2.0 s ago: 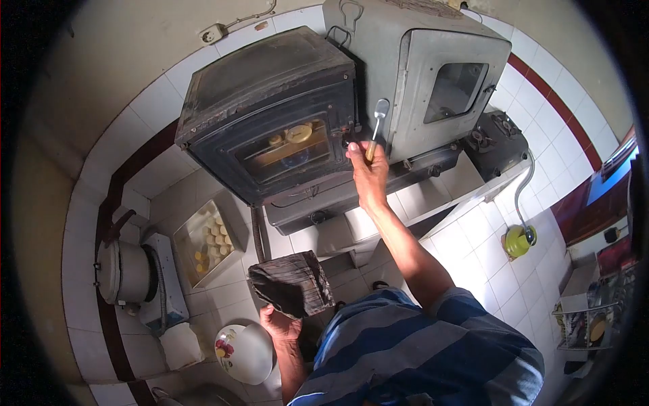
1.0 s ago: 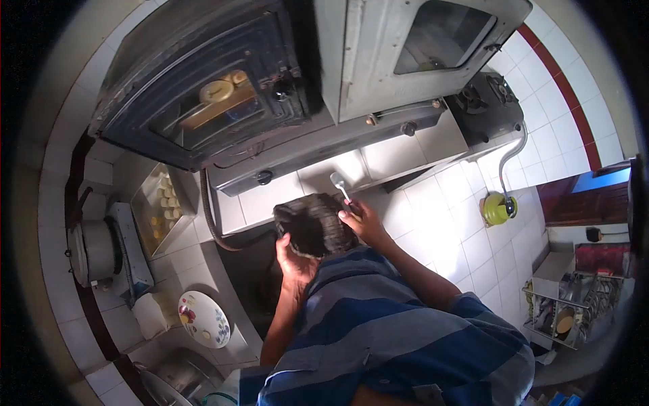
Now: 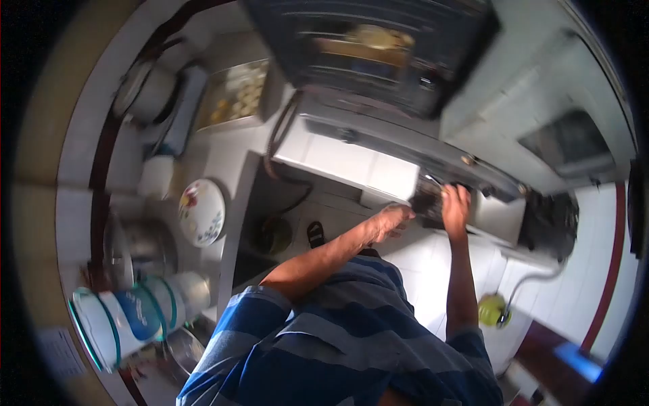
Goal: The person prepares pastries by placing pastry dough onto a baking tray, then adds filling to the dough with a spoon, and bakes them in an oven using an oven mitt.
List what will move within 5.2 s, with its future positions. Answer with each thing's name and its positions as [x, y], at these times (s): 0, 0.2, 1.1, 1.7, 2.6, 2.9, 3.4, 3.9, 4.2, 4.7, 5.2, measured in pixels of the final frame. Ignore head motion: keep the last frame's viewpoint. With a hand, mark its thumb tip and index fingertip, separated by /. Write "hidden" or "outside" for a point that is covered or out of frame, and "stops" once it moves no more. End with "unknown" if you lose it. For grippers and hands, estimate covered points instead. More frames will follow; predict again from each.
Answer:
pale piece of dough: hidden hidden [193, 196] [191, 218] stops
pale piece of dough: [193, 227] [193, 227] [193, 227] [193, 227] [195, 236] [201, 239] [203, 239] hidden hidden hidden hidden
left hand: [412, 213]/[412, 213] [346, 203]/[353, 199] [189, 254]/[192, 248] [189, 248]/[189, 244] [189, 239]/[192, 235] [195, 241]/[198, 237] [197, 242]/[199, 238] [191, 233]/[182, 228] [210, 229]/[197, 221] [206, 228]/[195, 220] [205, 229]/[190, 221]
right hand: [446, 194]/[448, 185] [441, 194]/[445, 184] [196, 189]/[190, 191] [193, 217]/[191, 216] [188, 237]/[185, 235] [195, 240]/[192, 240] [198, 219]/[196, 217] [200, 218]/[193, 216] [211, 216]/[200, 217] stops

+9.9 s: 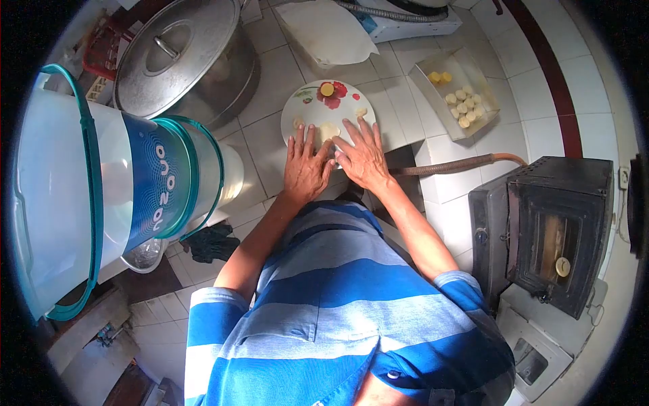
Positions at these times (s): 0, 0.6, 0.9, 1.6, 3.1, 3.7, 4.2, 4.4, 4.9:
yellow ball of filling: [327, 89] [327, 89] [327, 89] [331, 110] [329, 132] stops
right hand: [339, 152]/[337, 137] [340, 153]/[340, 135] [337, 148]/[338, 129] [328, 115]/[329, 99] [326, 122]/[325, 119] [328, 122]/[326, 120] [338, 140]/[331, 127] stops

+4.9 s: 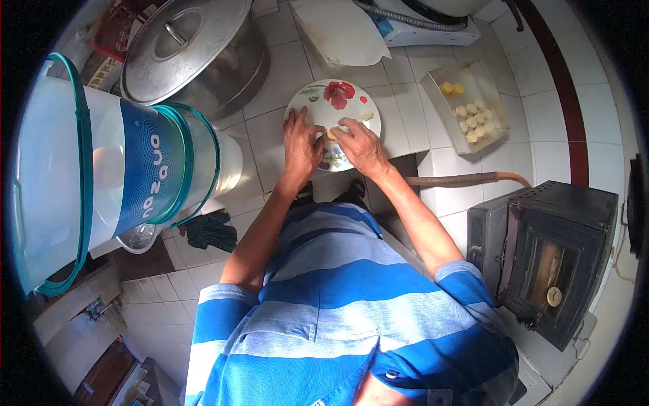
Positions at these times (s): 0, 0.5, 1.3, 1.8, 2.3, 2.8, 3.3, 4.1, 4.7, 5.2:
small metal spatula with wooden handle: hidden hidden hidden hidden hidden [459, 330] [457, 325] [486, 338] [528, 343] [532, 345]
dark striped oven mitt: hidden hidden hidden hidden [446, 321] [446, 321] [446, 321] [467, 312] [443, 254] [438, 265]
black oven door with glass window: [549, 276] [549, 276] [549, 276] [549, 276] [549, 276] [549, 276] [549, 276] [549, 276] [549, 276] [560, 293]
left hand: [321, 137]/[322, 129] [322, 140]/[318, 123] [333, 140]/[325, 117] [333, 135]/[328, 124] [343, 134]/[339, 114] [420, 260]/[424, 250] [439, 316]/[432, 306] [470, 288]/[468, 295] [444, 222]/[450, 240] [441, 234]/[446, 254]
right hand: [342, 141]/[333, 129] [341, 143]/[333, 130] [347, 134]/[338, 124] [371, 138]/[366, 123] [397, 202]/[399, 192] [428, 292]/[435, 287] [447, 337]/[456, 334] [472, 337]/[476, 334] [530, 330]/[523, 327] [529, 332]/[526, 329]

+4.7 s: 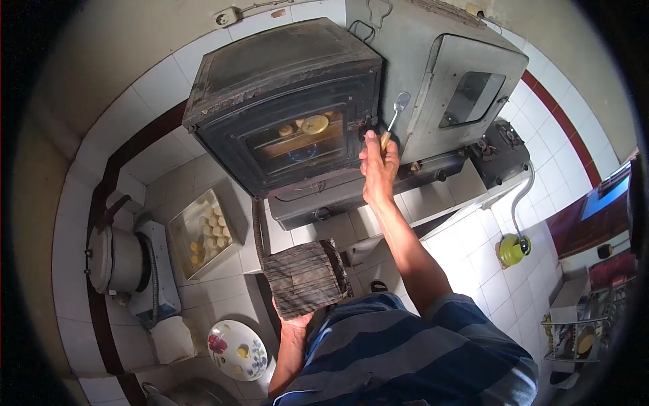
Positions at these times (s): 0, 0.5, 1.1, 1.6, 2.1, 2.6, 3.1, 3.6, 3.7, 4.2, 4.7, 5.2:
small metal spatula with wooden handle: [392, 121] [394, 115] [388, 215] [358, 168] [328, 133] [328, 159] [341, 183] [362, 151] [355, 147] [331, 154] [327, 158] [322, 157]
dark striped oven mitt: [306, 278] [321, 277] [348, 272] [348, 265] [310, 224] [298, 209] [291, 200] [294, 203] [298, 214] [305, 237] stops
black oven door with glass window: [292, 140] [291, 141] [299, 175] [174, 216] stops
baking tray of browned pastries: [298, 137] [298, 137] [298, 137] [298, 137] [293, 124] [291, 140] [297, 151] [302, 153] [304, 159] [311, 175] stops
round browned pastry: hidden hidden hidden hidden hidden [302, 163] [307, 182] [313, 189] [316, 199] [323, 221] stops
left hand: [278, 283]/[296, 270] [293, 279]/[312, 267] [323, 272]/[342, 261] [322, 267]/[342, 254] [279, 229]/[300, 206] [268, 209]/[286, 185] [284, 203]/[289, 188] [288, 195]/[294, 192] [293, 207]/[298, 200] [307, 231]/[298, 220] [303, 231]/[306, 222] [304, 232]/[308, 221]
right hand: [371, 133]/[373, 143] [371, 136]/[375, 136] [403, 223]/[400, 216] [384, 184]/[377, 170] [350, 144]/[340, 133] [353, 162]/[344, 153] [376, 190]/[367, 177] [393, 165]/[384, 150] [386, 161]/[377, 148] [357, 159]/[341, 151] [348, 156]/[352, 153] [344, 155]/[349, 154]

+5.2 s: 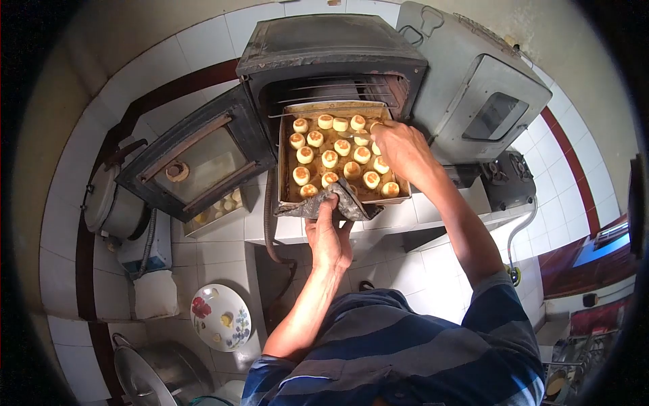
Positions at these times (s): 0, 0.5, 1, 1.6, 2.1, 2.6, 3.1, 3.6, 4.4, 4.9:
small metal spatula with wooden handle: [359, 134] [360, 119] [365, 127] [387, 183] [387, 186] [381, 192] [377, 191] [377, 183] [383, 189] [359, 161]
left hand: [329, 198]/[332, 191] [333, 199]/[322, 188] [325, 205]/[329, 192] [324, 222]/[328, 197] [325, 222]/[329, 195] [326, 221]/[328, 194] [326, 220]/[329, 195] [326, 220]/[330, 195] [329, 217]/[330, 195] [341, 206]/[329, 191]
right hand: [380, 136]/[383, 138] [386, 127]/[383, 123] [399, 139]/[385, 126] [424, 178]/[418, 170] [416, 176]/[413, 170] [409, 183]/[403, 179] [407, 183]/[401, 179] [412, 175]/[405, 172] [421, 186]/[412, 178] [396, 174]/[377, 160]

